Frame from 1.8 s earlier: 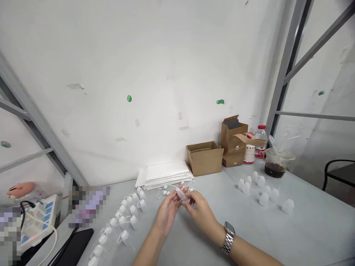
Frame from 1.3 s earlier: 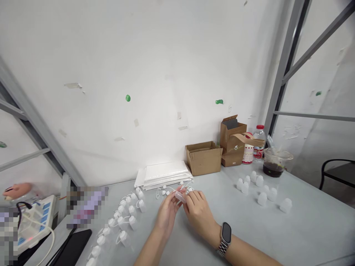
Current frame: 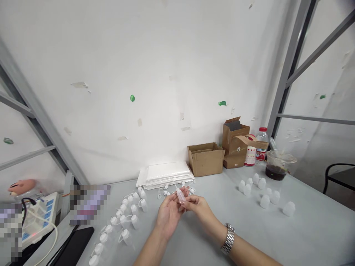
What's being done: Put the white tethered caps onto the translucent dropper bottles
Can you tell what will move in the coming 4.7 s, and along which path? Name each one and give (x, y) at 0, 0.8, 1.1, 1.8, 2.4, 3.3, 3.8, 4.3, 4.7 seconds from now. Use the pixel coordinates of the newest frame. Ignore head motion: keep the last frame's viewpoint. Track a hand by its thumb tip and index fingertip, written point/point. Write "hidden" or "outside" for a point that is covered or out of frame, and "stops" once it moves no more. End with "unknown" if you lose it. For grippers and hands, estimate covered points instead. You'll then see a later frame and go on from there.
translucent dropper bottle: (181, 197) (183, 193) (187, 186) (183, 189) (183, 196) stops
white tethered cap: (178, 190) (178, 195) (173, 195) (173, 193) (177, 191) stops
left hand: (176, 193)/(183, 187) (176, 188)/(181, 188) (174, 196)/(174, 191) (174, 194)/(174, 192) (177, 190)/(177, 189) stops
right hand: (181, 202)/(181, 206) (187, 192)/(185, 201) (192, 186)/(187, 192) (187, 193)/(184, 195) (183, 201)/(186, 199) (184, 198)/(184, 204) (183, 195)/(183, 201) (187, 192)/(183, 210) (185, 193)/(184, 207)

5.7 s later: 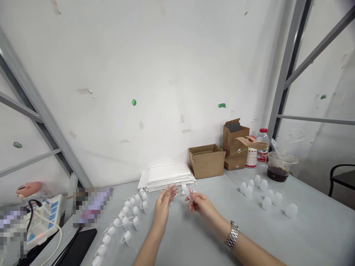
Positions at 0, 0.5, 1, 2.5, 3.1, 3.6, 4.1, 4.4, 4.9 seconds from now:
translucent dropper bottle: (186, 191) (183, 200) (182, 200) (182, 200) (182, 199) (183, 199) (182, 200) (180, 201) (154, 213)
white tethered cap: (184, 187) (179, 196) (179, 196) (177, 197) (177, 196) (178, 196) (178, 197) (177, 197) (153, 209)
left hand: (172, 188)/(176, 187) (177, 192)/(180, 191) (178, 192)/(181, 190) (172, 191)/(173, 189) (172, 190)/(173, 189) (173, 191)/(174, 190) (176, 193)/(178, 192) (171, 188)/(176, 188) unknown
right hand: (190, 190)/(186, 202) (183, 201)/(185, 205) (184, 199)/(185, 207) (186, 195)/(187, 210) (186, 196)/(186, 210) (187, 195)/(187, 209) (184, 198)/(187, 211) (181, 205)/(180, 208) (152, 220)/(154, 215)

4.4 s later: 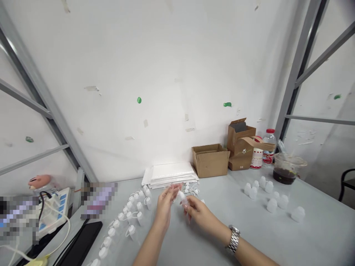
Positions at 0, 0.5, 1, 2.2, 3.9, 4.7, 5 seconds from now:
translucent dropper bottle: (183, 199) (157, 210) (150, 214) stops
white tethered cap: (180, 194) (156, 206) (150, 210) stops
plastic cup of dark drink with straw: (287, 170) (287, 170) (287, 170) (301, 167) hidden (259, 246) (313, 185)
right hand: (184, 203)/(184, 205) (155, 215)/(158, 211) (178, 201)/(176, 186) (287, 162)/(311, 156) unknown

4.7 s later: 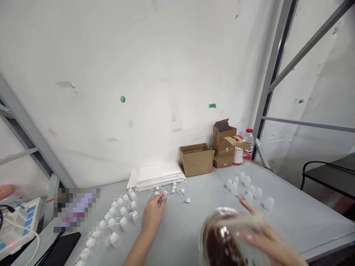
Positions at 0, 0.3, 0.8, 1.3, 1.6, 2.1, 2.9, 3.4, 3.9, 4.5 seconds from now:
translucent dropper bottle: (268, 203) (268, 203) (268, 203) (268, 203) (268, 202) (178, 185) (169, 195) (170, 197) stops
plastic cup of dark drink with straw: (230, 240) (278, 179) (285, 182) stops
left hand: (164, 198)/(165, 195) (165, 198)/(166, 195) (164, 198)/(166, 194) (166, 196)/(167, 193) (167, 193)/(168, 191) (161, 190)/(163, 187) (165, 191)/(168, 188) (167, 191)/(170, 189) stops
right hand: (244, 245)/(239, 207) (273, 185)/(295, 164) (277, 178)/(308, 169) (260, 197)/(269, 191) (263, 196)/(264, 199) (179, 185)/(180, 185) (167, 201)/(167, 199) (169, 203)/(169, 201) (170, 202)/(169, 199) (167, 201)/(168, 204)

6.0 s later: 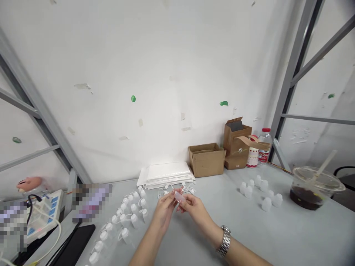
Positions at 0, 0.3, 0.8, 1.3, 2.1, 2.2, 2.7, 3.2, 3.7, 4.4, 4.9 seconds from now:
translucent dropper bottle: (180, 197) (179, 196) (180, 197) (179, 197) (181, 197) (181, 196) (181, 197) (180, 198) (170, 192) (180, 195) (186, 202)
white tethered cap: (175, 192) (175, 191) (176, 192) (175, 193) (176, 190) (176, 190) (176, 191) (177, 192) (183, 191) (190, 191) (187, 189)
left hand: (176, 191)/(180, 190) (175, 190)/(182, 189) (178, 191)/(183, 189) (174, 190)/(179, 188) (177, 191)/(181, 187) (175, 191)/(180, 187) (177, 191)/(181, 188) (178, 192)/(182, 187) (172, 189)/(171, 185) (185, 199)/(181, 190) (189, 201)/(188, 191)
right hand: (178, 199)/(179, 204) (183, 194)/(178, 206) (182, 195)/(180, 206) (178, 199)/(176, 200) (181, 198)/(178, 200) (180, 199)/(178, 201) (179, 198)/(180, 205) (181, 196)/(180, 207) (195, 185)/(195, 186) (193, 189)/(192, 187) (188, 190)/(186, 192)

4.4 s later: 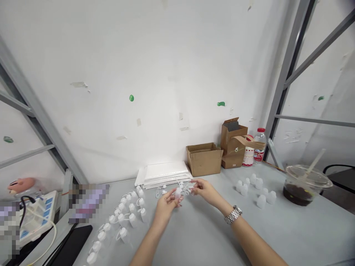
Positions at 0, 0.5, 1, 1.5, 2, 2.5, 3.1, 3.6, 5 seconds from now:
translucent dropper bottle: (178, 194) (184, 200) (185, 202) (186, 205) (184, 201) (183, 200) (183, 200) hidden (179, 197)
left hand: (183, 197)/(179, 189) (187, 199)/(186, 189) (185, 199)/(186, 189) (186, 202)/(189, 194) (186, 203)/(179, 188) (187, 203)/(181, 187) (185, 198)/(180, 186) (182, 203)/(180, 185) (184, 200)/(183, 193)
right hand: (191, 188)/(190, 186) (186, 189)/(184, 190) (188, 193)/(188, 192) (190, 196)/(189, 196) (186, 194)/(187, 196) (186, 197)/(187, 196) (187, 193)/(185, 192) (184, 190)/(188, 201) (192, 181)/(190, 193)

